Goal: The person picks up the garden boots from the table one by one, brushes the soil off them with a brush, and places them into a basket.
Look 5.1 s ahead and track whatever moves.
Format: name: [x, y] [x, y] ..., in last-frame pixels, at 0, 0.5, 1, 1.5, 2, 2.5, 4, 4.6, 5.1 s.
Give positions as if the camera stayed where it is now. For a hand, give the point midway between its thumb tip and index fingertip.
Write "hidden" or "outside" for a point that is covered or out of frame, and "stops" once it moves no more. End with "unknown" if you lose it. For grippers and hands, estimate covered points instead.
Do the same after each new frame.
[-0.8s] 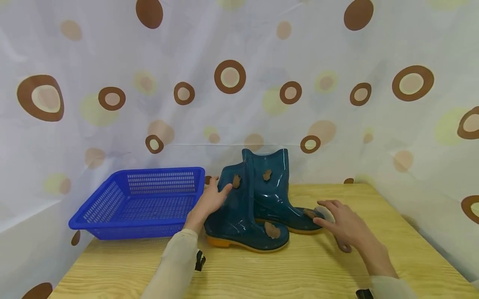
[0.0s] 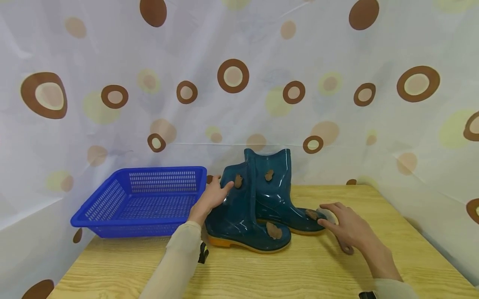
right hand: [320, 212] [322, 214] [326, 216] [327, 216] [328, 218] [331, 219] [339, 235] [343, 239] [344, 241]

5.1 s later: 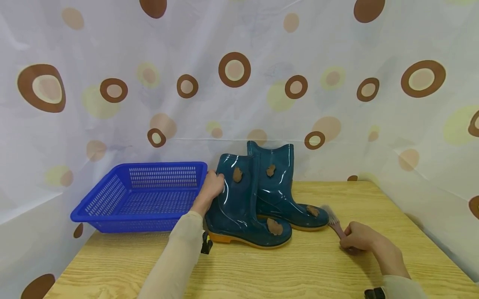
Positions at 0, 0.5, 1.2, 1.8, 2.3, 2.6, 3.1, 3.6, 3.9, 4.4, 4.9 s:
pink scrub brush: [337, 226] [339, 222] [342, 219] [341, 218] [340, 215] [343, 212] [340, 204] [338, 199] [337, 198] [334, 193] [330, 191]
right hand: [345, 236] [347, 237] [350, 228] [349, 225] [349, 221] [350, 218] [348, 210] [348, 206] [347, 205] [344, 200] [341, 199]

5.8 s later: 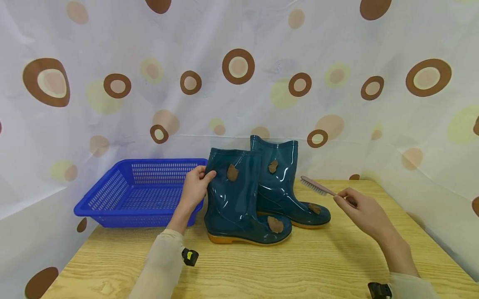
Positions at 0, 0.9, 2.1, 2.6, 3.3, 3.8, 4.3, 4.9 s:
pink scrub brush: [325, 190] [317, 191] [308, 196] [307, 196] [302, 198] [299, 200] [294, 203] [290, 207]
right hand: [336, 197] [330, 199] [322, 202] [319, 202] [316, 205] [312, 205] [309, 208] [305, 211]

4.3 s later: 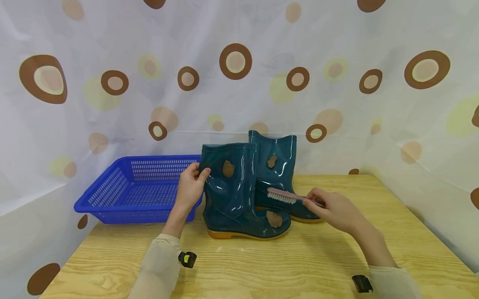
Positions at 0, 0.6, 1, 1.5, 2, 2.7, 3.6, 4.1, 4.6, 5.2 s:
pink scrub brush: [293, 197] [289, 201] [285, 204] [282, 204] [282, 209] [287, 211] [296, 215] [295, 213] [288, 208] [292, 214]
brown soil clump: [274, 219] [274, 219] [274, 219] [274, 219] [274, 219] [277, 222] [282, 226] [294, 244] stops
right hand: [307, 202] [303, 205] [300, 207] [297, 208] [296, 212] [301, 213] [309, 216] [309, 211] [301, 209] [306, 217]

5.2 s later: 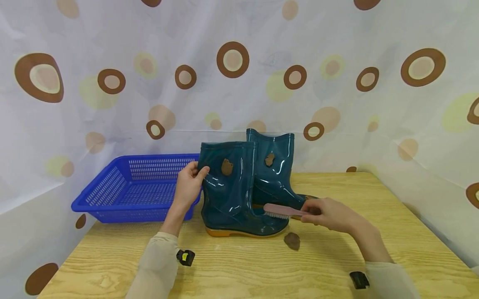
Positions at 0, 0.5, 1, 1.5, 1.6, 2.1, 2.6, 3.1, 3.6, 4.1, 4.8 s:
pink scrub brush: [290, 212] [298, 214] [302, 217] [304, 214] [303, 212] [294, 203] [286, 196] [284, 191] [281, 188] [275, 182] [264, 170]
right hand: [304, 215] [312, 218] [317, 219] [318, 215] [316, 213] [308, 203] [300, 197] [300, 194] [296, 192] [290, 185] [280, 174]

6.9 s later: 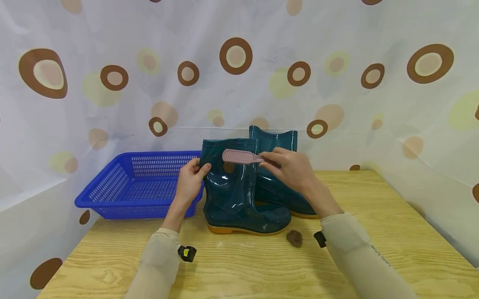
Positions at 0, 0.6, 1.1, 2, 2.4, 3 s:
pink scrub brush: [249, 158] [249, 163] [250, 169] [252, 181] [252, 175] [248, 160]
brown soil clump: [228, 166] [229, 169] [230, 173] [224, 178] [205, 255] [209, 271]
right hand: [265, 161] [265, 166] [266, 172] [269, 182] [269, 178] [263, 165]

